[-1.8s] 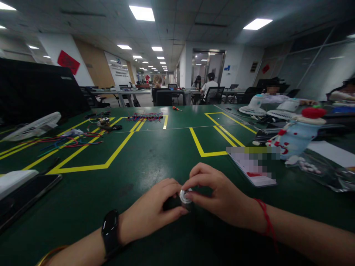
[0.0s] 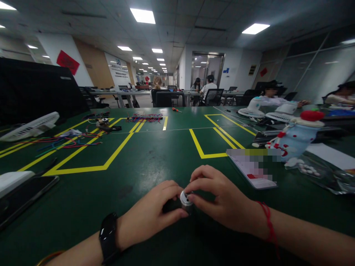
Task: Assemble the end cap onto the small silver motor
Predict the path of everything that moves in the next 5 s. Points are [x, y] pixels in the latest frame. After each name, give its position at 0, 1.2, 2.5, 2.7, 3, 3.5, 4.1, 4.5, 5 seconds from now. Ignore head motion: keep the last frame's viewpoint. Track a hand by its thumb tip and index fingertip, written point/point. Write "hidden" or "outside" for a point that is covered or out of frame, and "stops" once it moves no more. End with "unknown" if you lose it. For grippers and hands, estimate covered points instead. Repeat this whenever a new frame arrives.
small dark metal ring cap: [186, 195] [197, 201] [187, 194] [187, 195] [188, 195] [189, 196] [189, 196] [197, 194] [200, 207]
right hand: [194, 200]/[186, 194] [201, 205]/[199, 201] [189, 195]/[188, 192] [189, 198]/[186, 195] [188, 197]/[184, 194] [196, 190]/[188, 185] [196, 190]/[192, 186] [200, 197]/[197, 194] [205, 203]/[200, 198]

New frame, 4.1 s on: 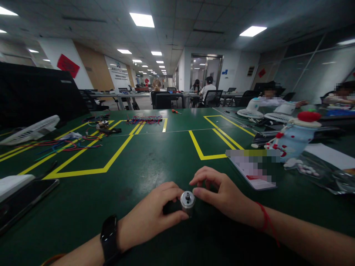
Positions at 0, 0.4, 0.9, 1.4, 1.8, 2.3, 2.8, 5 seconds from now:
small dark metal ring cap: [188, 198] [196, 196] [199, 209] [186, 196] [188, 198] [189, 186] [199, 207] [188, 198]
right hand: [195, 192]/[192, 188] [199, 199]/[196, 195] [204, 204]/[199, 200] [190, 200]/[185, 197] [202, 190]/[201, 191] [194, 189]/[191, 188] [202, 207]/[196, 202] [222, 245]/[210, 222]

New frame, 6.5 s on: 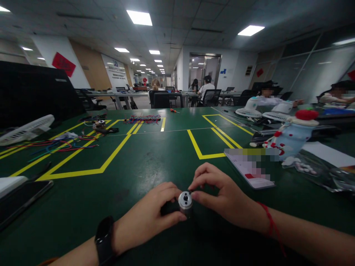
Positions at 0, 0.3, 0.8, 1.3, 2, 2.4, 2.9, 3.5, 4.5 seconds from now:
small dark metal ring cap: [190, 192] [186, 193] [186, 199] stops
right hand: [194, 198]/[190, 193] [190, 198]/[185, 194] [202, 171]/[199, 176] [190, 193]/[189, 188] [201, 195]/[199, 194] [203, 205]/[199, 198] [190, 202]/[183, 198] [204, 168]/[201, 175] [208, 176]/[203, 178]

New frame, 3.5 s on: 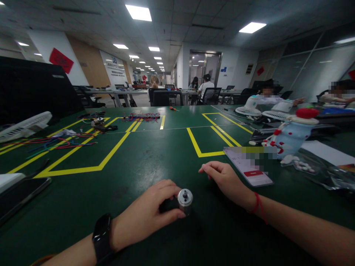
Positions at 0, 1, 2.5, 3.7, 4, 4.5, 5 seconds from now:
small dark metal ring cap: [185, 196] [185, 196] [185, 196] [195, 200] [197, 208] [197, 208] [185, 191]
right hand: [203, 166]/[200, 173] [207, 174]/[202, 176] [198, 177]/[194, 176] [198, 203]/[195, 200] [202, 206]/[196, 200] [202, 187]/[199, 183] [190, 195]/[186, 191]

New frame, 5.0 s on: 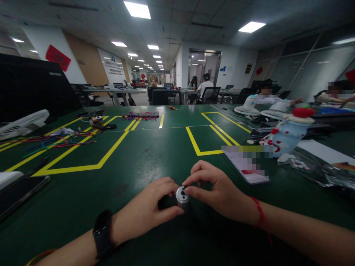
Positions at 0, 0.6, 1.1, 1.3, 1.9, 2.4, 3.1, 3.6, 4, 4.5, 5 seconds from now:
small dark metal ring cap: [184, 188] [183, 193] [183, 193] [183, 193] [194, 204] [197, 203] [182, 190] [184, 193] [184, 193] [182, 191] [192, 204]
right hand: [189, 192]/[185, 187] [201, 166]/[197, 169] [200, 170]/[198, 174] [192, 186]/[189, 182] [199, 210]/[195, 205] [201, 176]/[199, 175] [187, 188]/[182, 185] [197, 174]/[195, 175] [195, 195]/[190, 188] [185, 194]/[181, 190] [198, 206]/[194, 204]

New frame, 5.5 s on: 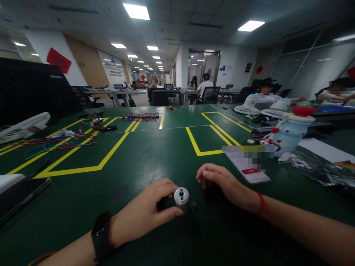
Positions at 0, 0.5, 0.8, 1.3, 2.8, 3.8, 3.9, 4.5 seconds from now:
small dark metal ring cap: [195, 205] [192, 207] [181, 189] [182, 194] stops
right hand: [204, 173]/[199, 179] [197, 205]/[194, 200] [187, 193]/[184, 189] [201, 164]/[198, 167] [205, 161]/[202, 165] [196, 173]/[194, 174] [199, 167]/[198, 171] [191, 185]/[188, 184]

